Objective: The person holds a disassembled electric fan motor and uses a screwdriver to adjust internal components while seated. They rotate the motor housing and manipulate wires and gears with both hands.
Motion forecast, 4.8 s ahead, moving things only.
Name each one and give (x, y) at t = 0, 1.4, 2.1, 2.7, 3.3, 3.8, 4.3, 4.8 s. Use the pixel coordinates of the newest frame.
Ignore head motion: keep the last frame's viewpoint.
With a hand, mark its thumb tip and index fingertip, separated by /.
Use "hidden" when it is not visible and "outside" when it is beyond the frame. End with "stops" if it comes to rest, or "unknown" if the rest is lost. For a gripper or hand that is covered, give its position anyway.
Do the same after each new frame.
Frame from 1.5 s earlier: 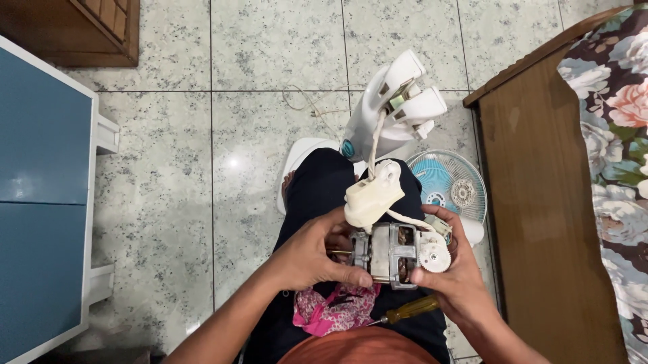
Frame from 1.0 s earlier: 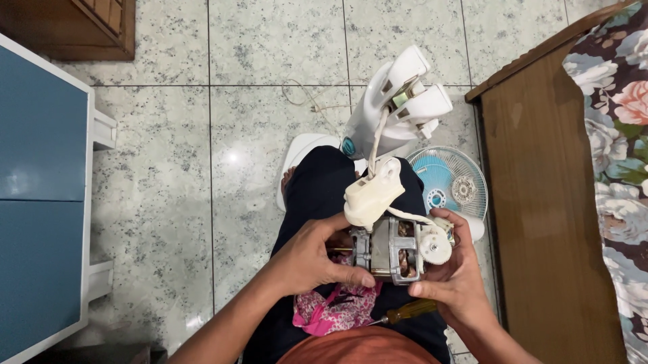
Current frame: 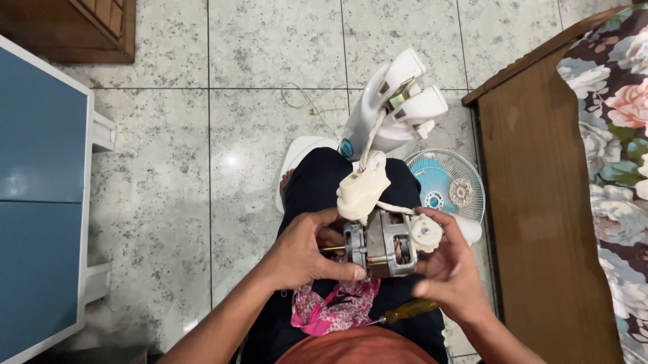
metal fan motor with cream plastic mount: (382, 245) (384, 237) (392, 244) (380, 242) (379, 240) (361, 235) (350, 232) (345, 231)
left hand: (361, 278)/(358, 219) (373, 265)/(356, 223) (346, 299)/(362, 221) (367, 284)/(358, 223) (372, 282)/(353, 215) (370, 296)/(348, 206) (364, 272)/(351, 207) (359, 269)/(344, 200)
right hand: (416, 279)/(424, 209) (400, 262)/(407, 205) (414, 259)/(416, 207) (400, 260)/(406, 208) (399, 256)/(404, 210) (379, 270)/(399, 211) (398, 294)/(406, 217) (383, 197)/(361, 176)

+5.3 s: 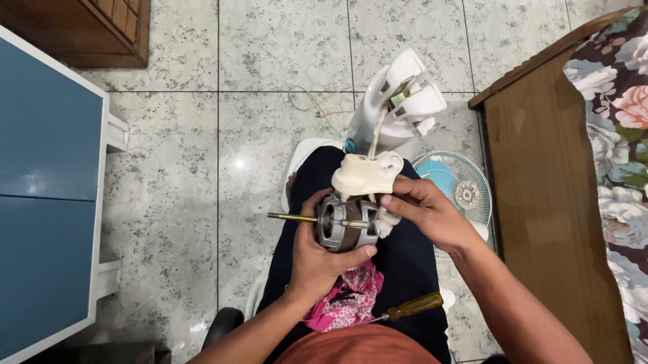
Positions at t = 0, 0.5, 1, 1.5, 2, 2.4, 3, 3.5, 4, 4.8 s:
metal fan motor with cream plastic mount: (347, 221) (344, 217) (338, 225) (331, 232) (335, 231) (337, 224) (332, 223) (334, 219) (336, 220) (337, 213)
left hand: (373, 249)/(335, 192) (373, 243)/(328, 191) (347, 262)/(340, 198) (296, 244)/(341, 222) (304, 233)/(348, 218) (320, 241)/(342, 204) (329, 244)/(340, 200) (328, 239)/(338, 192) (335, 239)/(342, 196) (349, 241)/(331, 182)
right hand: (384, 202)/(370, 195) (367, 192)/(363, 173) (382, 195)/(372, 183) (376, 221)/(371, 212) (386, 226)/(383, 213) (376, 228)/(369, 208) (366, 209)/(348, 176) (381, 216)/(366, 197) (386, 226)/(382, 217) (390, 211)/(379, 196)

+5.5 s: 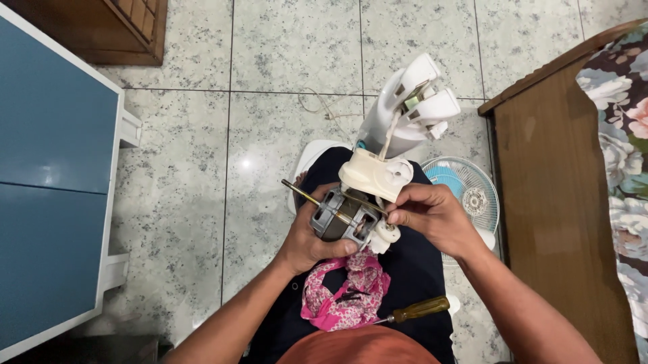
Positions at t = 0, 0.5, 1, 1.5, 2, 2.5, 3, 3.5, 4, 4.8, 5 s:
left hand: (353, 247)/(346, 186) (355, 248)/(347, 189) (356, 249)/(348, 189) (357, 249)/(347, 188) (356, 250)/(348, 188) (361, 263)/(351, 201) (357, 261)/(350, 200) (357, 260)/(350, 200) (356, 257)/(347, 196) (347, 249)/(345, 195) (355, 246)/(347, 190)
right hand: (389, 218)/(388, 213) (388, 216)/(385, 209) (389, 212)/(384, 199) (386, 210)/(380, 196) (386, 209)/(379, 192) (399, 226)/(396, 221) (398, 217)/(391, 203) (395, 218)/(387, 201) (393, 215)/(386, 198) (391, 218)/(385, 213) (404, 242)/(400, 193)

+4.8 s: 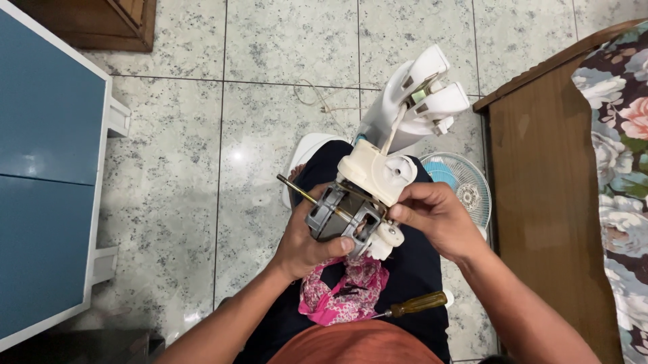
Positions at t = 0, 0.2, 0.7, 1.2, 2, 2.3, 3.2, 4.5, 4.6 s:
metal fan motor with cream plastic mount: (346, 216) (352, 215) (368, 223) (368, 221) (368, 224) (369, 222) (359, 211) (349, 211) (351, 210)
left hand: (349, 244)/(346, 189) (358, 241)/(348, 184) (352, 232)/(353, 188) (366, 245)/(353, 189) (358, 215)/(369, 187) (359, 214)/(368, 188) (363, 236)/(372, 202) (332, 218)/(360, 199) (335, 218)/(359, 196)
right hand: (392, 213)/(386, 208) (406, 237)/(402, 188) (395, 251)/(400, 195) (397, 244)/(393, 196) (373, 257)/(380, 185) (375, 256)/(381, 185) (373, 250)/(394, 191) (363, 299)/(353, 289) (362, 304)/(356, 295)

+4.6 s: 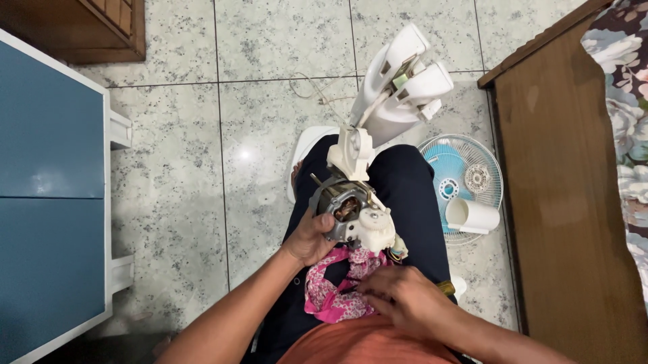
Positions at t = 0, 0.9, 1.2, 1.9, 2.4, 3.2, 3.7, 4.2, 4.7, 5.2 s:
left hand: (330, 218)/(355, 193) (348, 224)/(365, 198) (350, 223)/(364, 200) (367, 232)/(358, 192) (373, 234)/(353, 188) (369, 233)/(353, 188) (368, 231)/(352, 186) (364, 229)/(353, 189) stops
right hand: (366, 301)/(359, 292) (365, 232)/(368, 221) (364, 232)/(366, 221) (367, 219)/(376, 202) (380, 209)/(385, 203) (376, 215)/(384, 204) (377, 207)/(385, 204) (376, 213)/(384, 206) (381, 205)/(386, 206) (377, 208)/(383, 203)

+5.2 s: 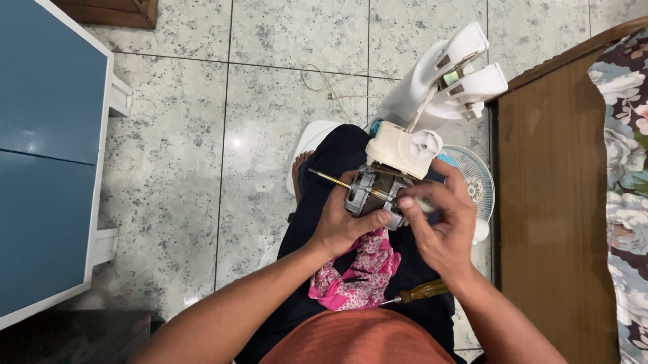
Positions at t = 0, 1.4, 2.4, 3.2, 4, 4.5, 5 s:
metal fan motor with cream plastic mount: (379, 194) (387, 198) (382, 205) (371, 207) (372, 210) (372, 211) (368, 206)
left hand: (387, 218)/(373, 178) (360, 189)/(373, 174) (359, 170)/(381, 180) (357, 168)/(364, 184) (362, 175)/(371, 191) (356, 174)/(369, 184) (351, 168)/(362, 179)
right hand: (401, 201)/(408, 197) (403, 207)/(422, 173) (398, 243)/(403, 173) (406, 191)/(403, 182) (391, 238)/(392, 188) (390, 236)/(389, 189) (392, 209)/(401, 199)

